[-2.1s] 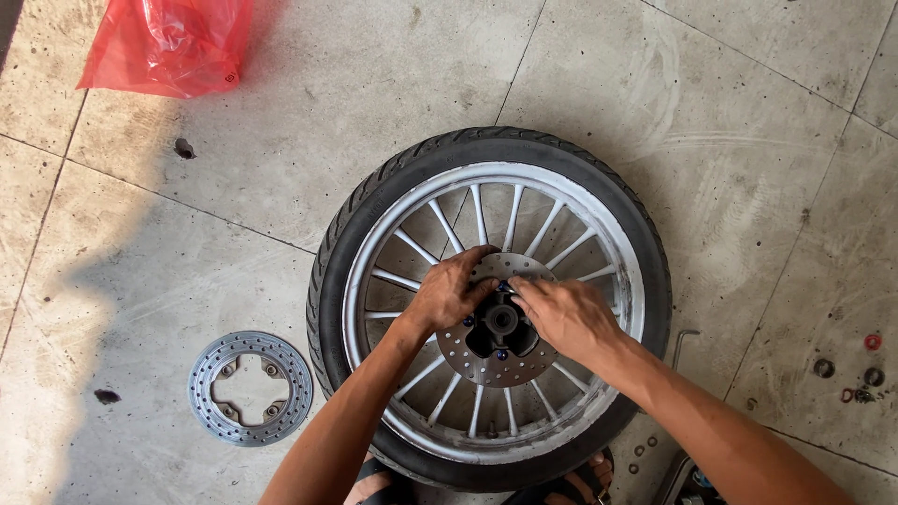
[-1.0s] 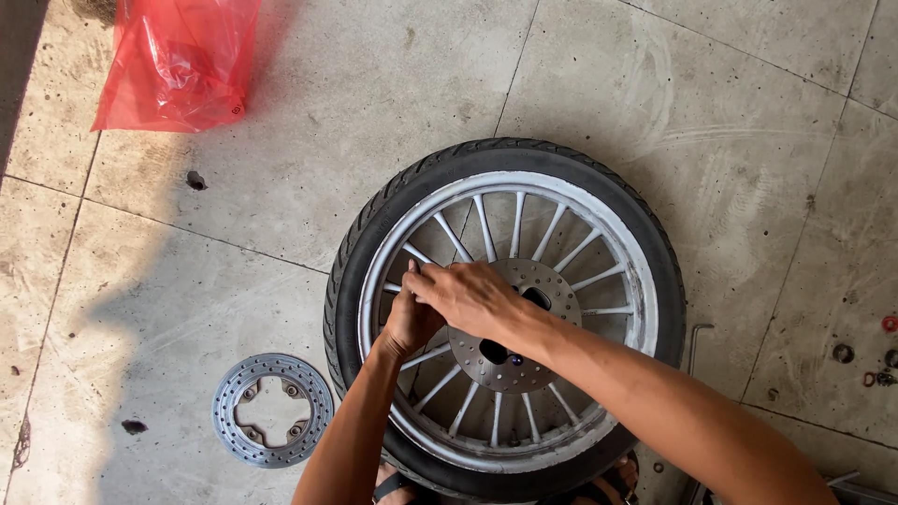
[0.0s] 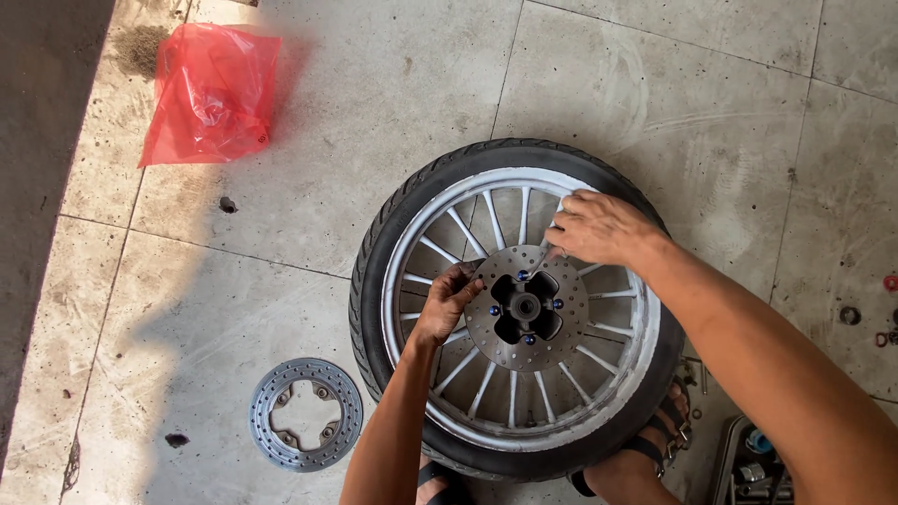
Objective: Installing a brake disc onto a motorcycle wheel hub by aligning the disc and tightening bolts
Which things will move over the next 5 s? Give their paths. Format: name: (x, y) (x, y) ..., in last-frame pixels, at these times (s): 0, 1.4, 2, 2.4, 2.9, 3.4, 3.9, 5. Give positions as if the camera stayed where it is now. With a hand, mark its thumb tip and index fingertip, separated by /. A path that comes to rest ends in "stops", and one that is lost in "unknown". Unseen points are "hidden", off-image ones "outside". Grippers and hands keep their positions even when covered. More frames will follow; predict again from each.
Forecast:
metal hex key: (544, 257) (582, 305) (601, 266) (604, 263) (615, 272) (596, 324) (589, 341) (563, 333)
blue disc bolt: (522, 276) hidden hidden hidden hidden hidden (541, 277) (541, 277)
blue disc bolt: (557, 303) (562, 303) (559, 304) (561, 305) (569, 303) (569, 305) (578, 311) (580, 305)
left hand: (483, 286)/(481, 285) (551, 316)/(548, 260) (557, 315)/(546, 260) (560, 317)/(545, 260) (569, 318)/(551, 258) (571, 316)/(553, 257) (561, 311)/(548, 248) (515, 252)/(517, 259)
right hand: (550, 255)/(557, 234) (583, 311)/(584, 305) (585, 307)/(576, 301) (587, 308)/(583, 302) (589, 310)/(603, 294) (595, 328)/(598, 347) (584, 345)/(571, 360) (526, 364)/(529, 363)

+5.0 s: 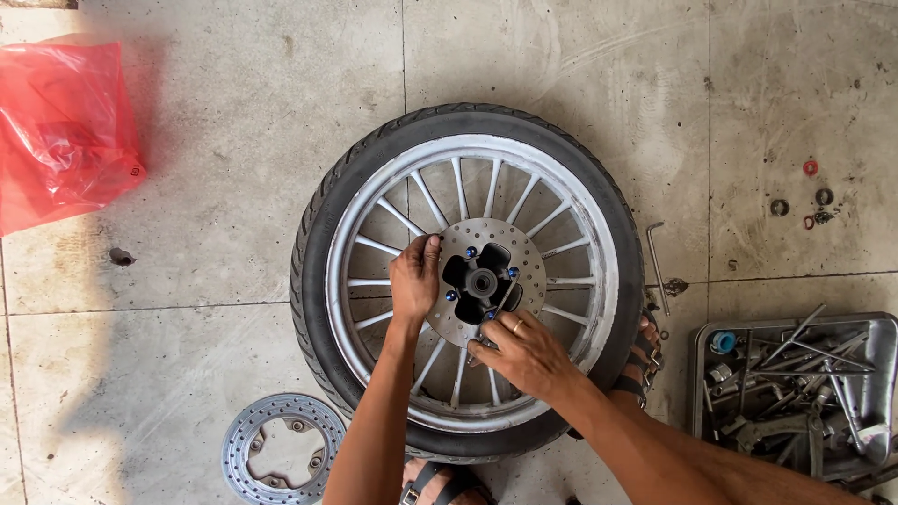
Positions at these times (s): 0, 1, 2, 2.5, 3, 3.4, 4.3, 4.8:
metal hex key: (502, 304) (524, 247) (524, 310) (494, 302) (496, 325) (548, 257) (516, 245) (500, 217)
blue disc bolt: (512, 272) (513, 276) (501, 272) (499, 274) (503, 270) (505, 272) (500, 263) (472, 242)
left hand: (434, 235)/(440, 239) (427, 259)/(438, 256) (411, 252)/(423, 250) (411, 253)/(424, 249) (414, 252)/(426, 247) (414, 258)/(425, 255) (416, 295)/(409, 284) (395, 251)/(393, 238)
right hand: (473, 347)/(476, 344) (528, 189)/(512, 185) (545, 360)/(543, 349) (465, 360)/(480, 352) (507, 277)/(511, 280) (579, 257)/(581, 261) (509, 248)/(513, 242) (489, 241)/(482, 233)

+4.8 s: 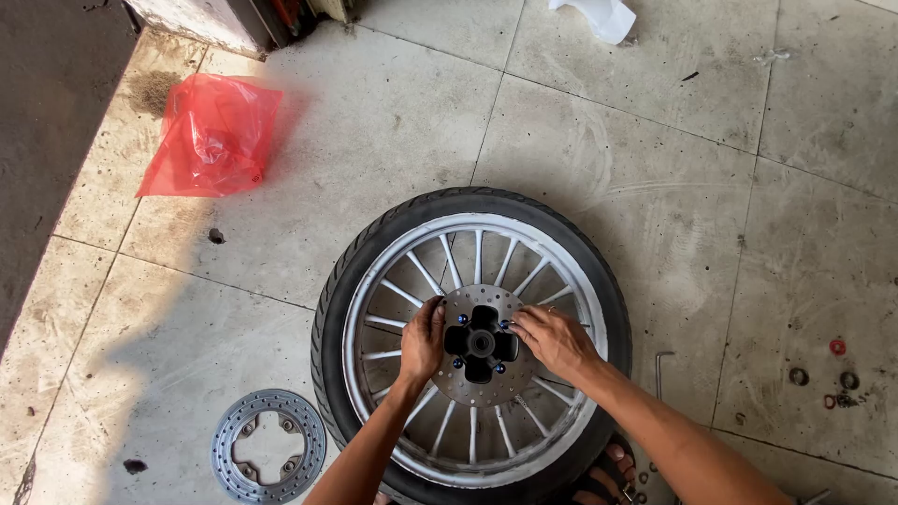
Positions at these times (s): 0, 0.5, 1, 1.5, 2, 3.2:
metal hex key: (535, 310) (529, 303) (536, 290) (523, 327) (522, 322) (475, 305)
left hand: (440, 306)/(442, 298) (445, 298)/(447, 291) (445, 297)/(448, 291) (447, 295)/(450, 289) (451, 297)/(453, 286) (478, 323)/(472, 306)
right hand: (520, 327)/(516, 319) (522, 327)/(519, 325) (518, 323)/(520, 322) (523, 333)/(525, 343) (519, 325)/(513, 325) (500, 324)/(512, 323)

